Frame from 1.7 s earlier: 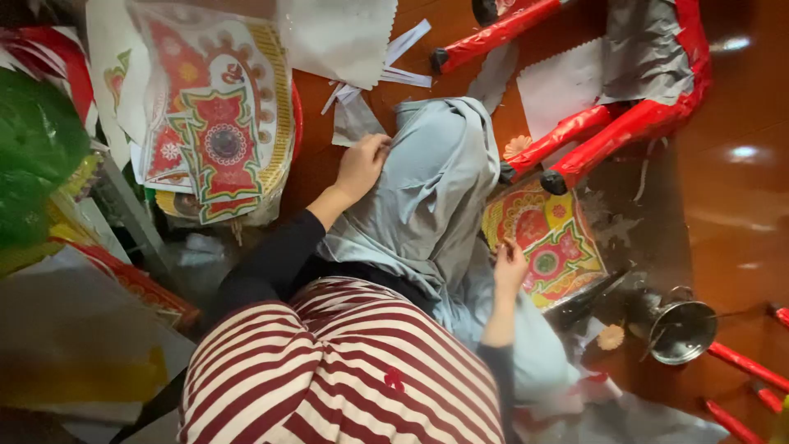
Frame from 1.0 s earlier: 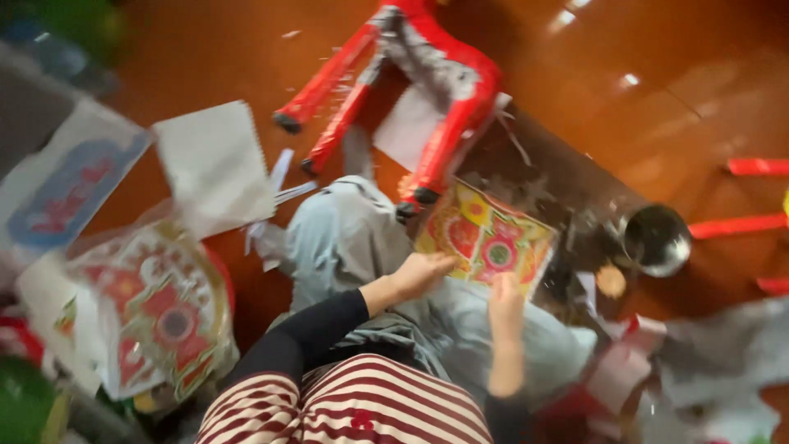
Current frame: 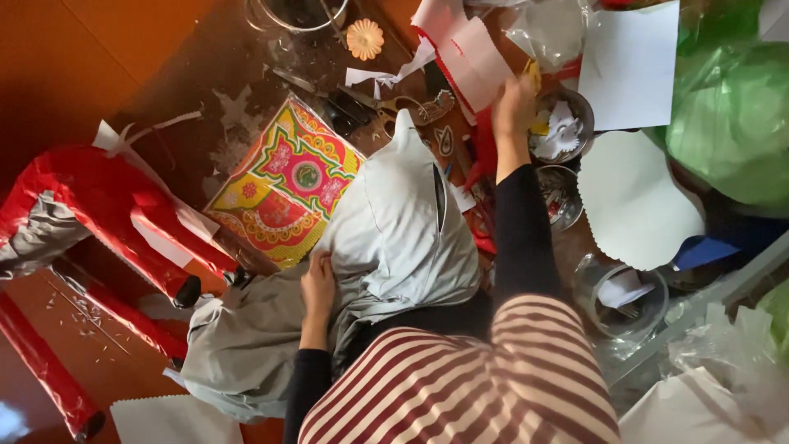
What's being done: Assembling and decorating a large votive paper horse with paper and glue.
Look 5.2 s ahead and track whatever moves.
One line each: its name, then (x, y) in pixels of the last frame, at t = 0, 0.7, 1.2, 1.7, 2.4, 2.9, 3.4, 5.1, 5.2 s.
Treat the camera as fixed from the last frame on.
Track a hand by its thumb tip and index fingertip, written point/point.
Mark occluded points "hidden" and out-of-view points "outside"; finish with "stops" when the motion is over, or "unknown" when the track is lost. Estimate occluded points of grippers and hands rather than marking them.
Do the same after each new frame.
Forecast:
long red paper strip with pale back: (450, 43) (447, 48) (463, 53) (468, 73) (469, 75) (493, 88) (471, 48) (437, 42) (438, 30)
left hand: (326, 256)/(327, 252) (328, 256)/(329, 252) (326, 258)/(326, 252) (322, 258)/(322, 254) (320, 256)/(321, 251) (324, 253)/(324, 249) (444, 141)/(452, 113) (469, 149)/(470, 125) (472, 130)/(465, 114)
right hand: (503, 87)/(503, 84) (470, 99)/(468, 87) (512, 65)/(528, 74) (490, 140)/(502, 122) (497, 104)/(507, 90) (511, 91)/(519, 98) (478, 108)/(468, 105) unknown

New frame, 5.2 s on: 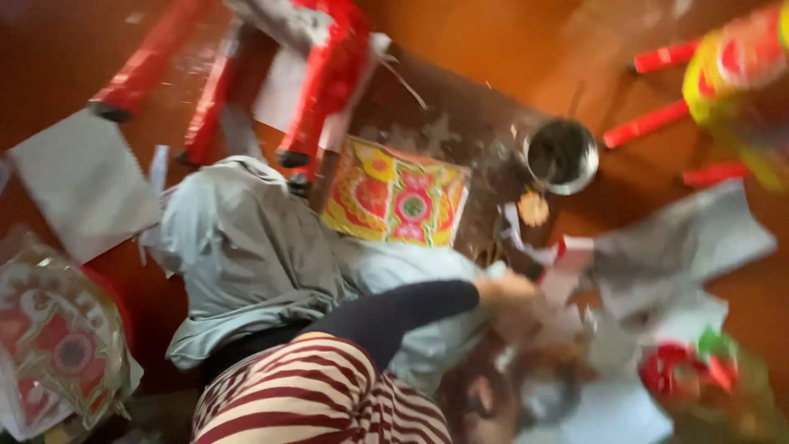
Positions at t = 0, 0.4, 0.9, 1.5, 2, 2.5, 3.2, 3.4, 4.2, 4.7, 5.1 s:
long red paper strip with pale back: (561, 271) (581, 290) (590, 291) (604, 299) (606, 306) (535, 244) stops
small red paper patch with pale back: hidden hidden hidden hidden hidden (540, 275) (373, 250) (370, 255) (370, 229) (375, 226) (374, 218)
black-handled scissors: hidden (479, 364) (480, 345) (509, 355) (514, 357) (559, 403) hidden hidden hidden hidden hidden
thin glue brush: (544, 186) (544, 186) (544, 186) (544, 186) (544, 186) hidden hidden hidden (531, 160) (545, 156) (518, 153)
left hand: (516, 341)/(522, 328) (523, 284)/(534, 284) (535, 290)/(545, 290) (531, 288)/(547, 301) (531, 289)/(549, 305) (515, 261)/(535, 260) (367, 242)/(372, 235) (366, 247)/(374, 240) (367, 230)/(375, 224) stops

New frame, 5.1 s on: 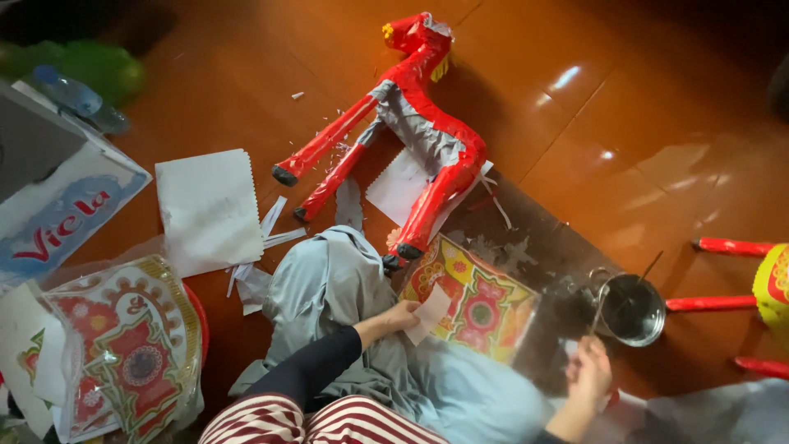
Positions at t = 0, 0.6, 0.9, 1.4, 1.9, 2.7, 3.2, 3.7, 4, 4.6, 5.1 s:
small red paper patch with pale back: (428, 314) (444, 307) (436, 295) (442, 303) (453, 300) (463, 304) (452, 314) (442, 312) (440, 315) (438, 321) (434, 329)
thin glue brush: (597, 316) (600, 335) (537, 317) (469, 319) (488, 322) (449, 350) (467, 335) (474, 333) (501, 332) (613, 342) (613, 342)
left hand: (420, 323)/(431, 318) (442, 307)/(452, 301) (432, 298)/(440, 288) (437, 306)/(444, 298) (444, 306)/(450, 290) (447, 305)/(449, 313) (437, 316)/(442, 321) (436, 312)/(439, 314) (439, 313)/(440, 321) (433, 309)/(443, 315) (430, 317)/(438, 318)
right hand: (580, 342)/(585, 340) (566, 380)/(568, 372) (519, 364)/(519, 353) (478, 353)/(481, 337) (493, 365)/(497, 345) (463, 393)/(464, 378) (468, 376)/(474, 354) (474, 369)/(473, 358) (494, 358)/(491, 353) (455, 360)/(448, 345) (515, 345)/(515, 348)

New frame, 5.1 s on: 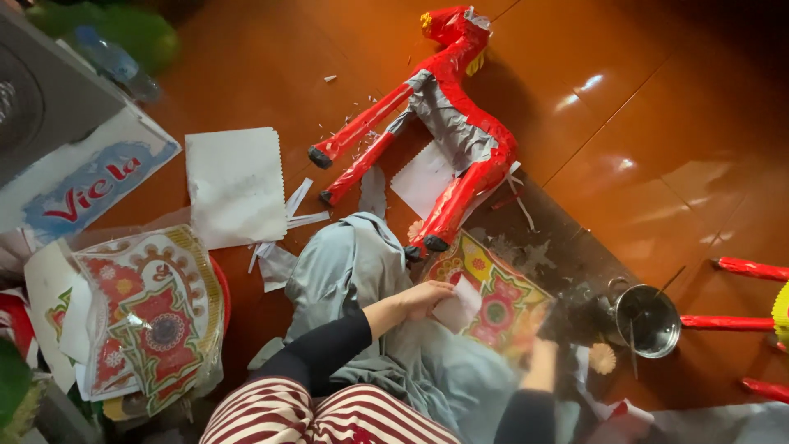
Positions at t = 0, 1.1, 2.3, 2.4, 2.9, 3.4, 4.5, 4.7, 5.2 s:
red paper horse with bare grey belly: (459, 121) (459, 121) (459, 121) (459, 121) (459, 121) (515, 57) (568, 189) stops
packet of yellow and pink ornamental prints: (489, 300) (556, 256) (194, 247) stops
small red paper patch with pale back: (457, 305) (443, 338) (445, 294) (456, 298) (502, 310) (491, 318) (574, 224) (571, 234) (580, 235)
left hand: (454, 293)/(461, 295) (439, 347)/(442, 334) (448, 285)/(457, 290) (453, 289)/(461, 294) (487, 208)/(489, 173) (511, 87)/(510, 52) (506, 276)/(505, 219) (540, 246)/(561, 207) (571, 221)/(598, 199)
right hand: (532, 329)/(529, 332) (592, 320)/(612, 297) (436, 321)/(435, 297) (449, 326)/(445, 305) (505, 319)/(507, 313) (505, 320)/(511, 320) (600, 208)/(609, 220) (601, 210)/(613, 221) (602, 215)/(625, 223)

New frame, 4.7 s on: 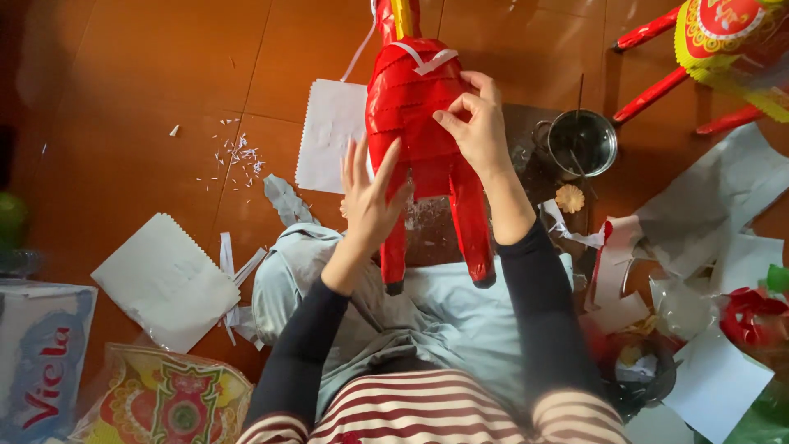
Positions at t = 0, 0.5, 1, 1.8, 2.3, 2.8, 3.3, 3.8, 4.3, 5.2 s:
red paper horse with bare grey belly: (417, 109) (422, 107) (418, 102) (419, 104) (409, 81) (376, 62) (377, 61) (384, 69) (383, 74) (385, 89)
small red paper patch with pale back: (430, 154) (434, 151) (429, 153) (421, 139) (416, 114) (381, 92) (383, 92) (387, 100) (386, 106) hidden
left hand: (411, 186)/(394, 144) (418, 146)/(418, 113) (414, 149)/(415, 110) (411, 160)/(354, 113) (398, 149)/(347, 112) (364, 125)/(335, 105) (365, 127)/(332, 106) (365, 130)/(332, 111) (364, 136)/(329, 117) (368, 147)/(329, 125)
right hand: (435, 115)/(452, 117) (439, 119)/(460, 112) (443, 142)/(439, 110) (417, 179)/(415, 165) (423, 125)/(417, 107) (390, 114)/(392, 99) (385, 103)/(390, 97) (386, 111)/(387, 113) (395, 127)/(397, 126) (397, 128)/(397, 118)

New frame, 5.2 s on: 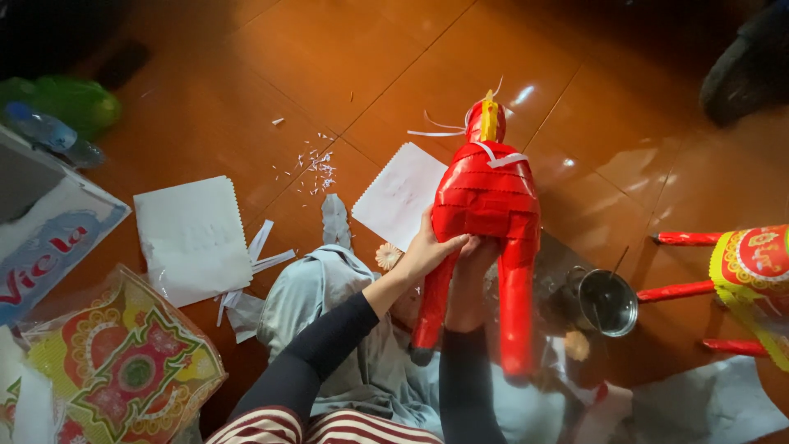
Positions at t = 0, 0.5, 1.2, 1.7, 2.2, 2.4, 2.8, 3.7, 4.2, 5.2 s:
red paper horse with bare grey belly: (487, 195) (487, 194) (492, 194) (492, 193) (496, 195) (495, 193) (499, 197) (513, 203) (514, 215) (506, 210)
left hand: (465, 236)/(439, 201) (465, 237)/(441, 202) (468, 234)/(443, 200) (469, 235)/(444, 200) (470, 238)/(447, 203) (468, 236)/(449, 205) (472, 238)/(452, 203) (478, 245)/(459, 210) (485, 254)/(464, 215) (472, 212)/(471, 178)
right hand: (487, 231)/(490, 224) (489, 231)/(490, 228) (480, 249)/(478, 250) (472, 268)/(473, 267) (496, 253)/(487, 244) (478, 254)/(471, 246) (495, 241)/(487, 231) (497, 218)/(490, 195) (500, 217)/(506, 216) (425, 309)/(453, 281)

